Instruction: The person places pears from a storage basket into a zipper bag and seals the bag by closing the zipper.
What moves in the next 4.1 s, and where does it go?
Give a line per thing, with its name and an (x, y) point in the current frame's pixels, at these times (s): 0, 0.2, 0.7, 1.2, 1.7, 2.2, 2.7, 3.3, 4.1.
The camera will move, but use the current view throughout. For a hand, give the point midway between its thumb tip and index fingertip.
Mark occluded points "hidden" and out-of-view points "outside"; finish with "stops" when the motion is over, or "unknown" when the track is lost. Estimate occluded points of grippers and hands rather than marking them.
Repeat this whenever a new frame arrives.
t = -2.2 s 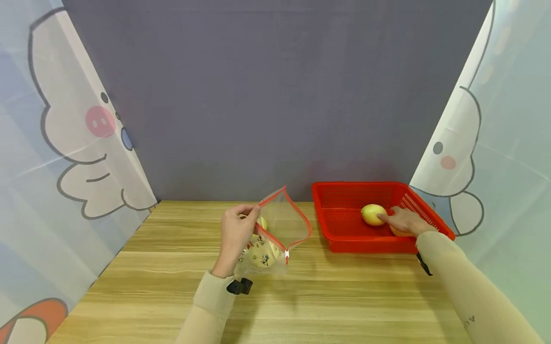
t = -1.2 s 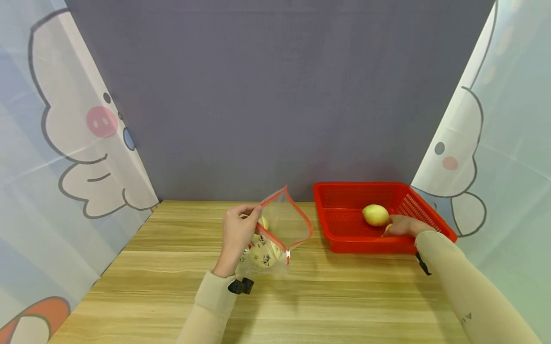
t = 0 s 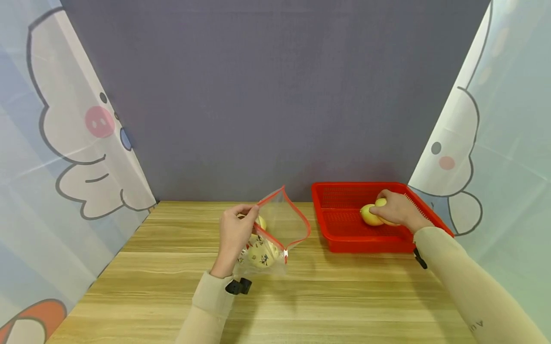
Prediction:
yellow pear: (387, 211) (382, 209) (366, 206) (348, 208) (334, 213) (319, 212) (304, 212) (298, 215) (273, 261)
right hand: (378, 208) (375, 206) (360, 206) (345, 213) (329, 217) (313, 215) (297, 215) (288, 217) (288, 214)

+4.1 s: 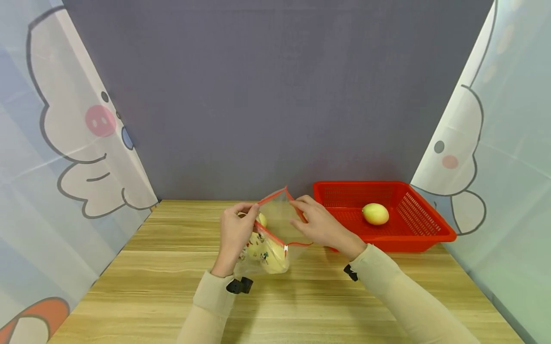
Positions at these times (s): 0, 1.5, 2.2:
right hand: (288, 214) (316, 203) (328, 193)

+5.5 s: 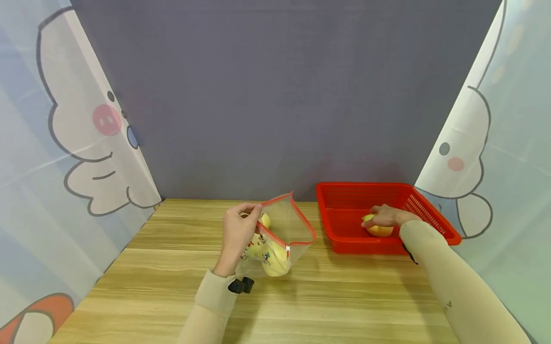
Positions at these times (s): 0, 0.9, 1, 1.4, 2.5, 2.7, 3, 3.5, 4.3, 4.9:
yellow pear: (378, 226) (377, 227) (377, 227) (378, 227) (371, 215) (368, 213) (359, 211) (346, 210) (331, 211) (315, 213)
right hand: (372, 223) (370, 235) (371, 236) (369, 228) (361, 215) (359, 212) (353, 210) (341, 212) (323, 210) (306, 213)

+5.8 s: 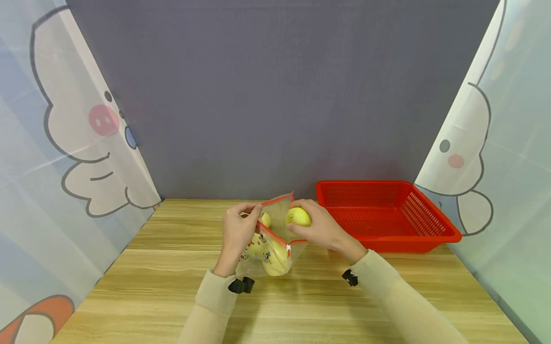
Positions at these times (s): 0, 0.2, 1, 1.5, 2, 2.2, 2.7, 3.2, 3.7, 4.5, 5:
yellow pear: (299, 219) (297, 219) (291, 244) stops
left hand: (261, 207) (260, 208) (259, 207) (259, 207) (260, 208) (259, 207) (261, 208) (264, 211) (277, 248) (285, 265) (272, 254)
right hand: (288, 221) (285, 221) (290, 215) (291, 207) (290, 211) (288, 213) (288, 214) (291, 213) (291, 214) (292, 217) (296, 216)

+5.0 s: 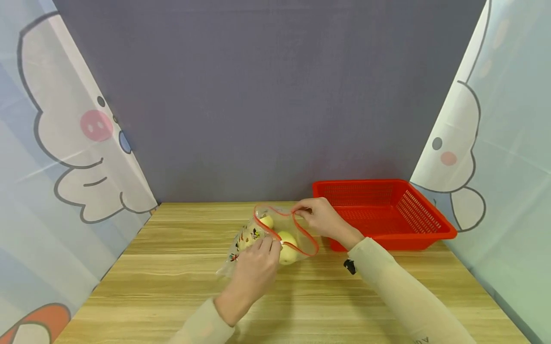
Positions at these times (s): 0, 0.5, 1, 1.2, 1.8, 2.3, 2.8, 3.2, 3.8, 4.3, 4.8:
clear zipper bag with red seal: (271, 237) (271, 230) (270, 227) (271, 224) (277, 227) (280, 230) (284, 229) (284, 229) (281, 229) stops
yellow pear: hidden (256, 256) (245, 254) (246, 251) (249, 254) (252, 254) stops
yellow pear: (288, 247) (270, 242) (274, 246) (279, 245) (289, 250) (294, 244) (301, 241) (300, 242) (292, 245) stops
left hand: (269, 254) (252, 226) (236, 210) (232, 204) (222, 194) (218, 194) (225, 195) stops
right hand: (293, 216) (295, 210) (304, 200) (308, 197) (322, 195) (334, 193) (337, 191) (335, 190) (323, 189) (299, 194) (278, 195)

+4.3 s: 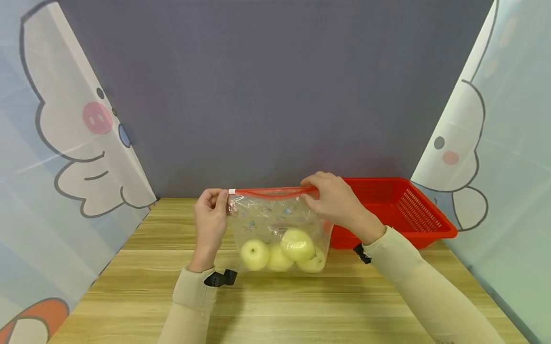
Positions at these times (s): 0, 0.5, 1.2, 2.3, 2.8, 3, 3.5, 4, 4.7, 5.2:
right hand: (303, 193) (281, 194) (255, 193) (236, 195) (233, 196) (235, 196) (242, 196) (240, 196) (241, 198) (248, 199)

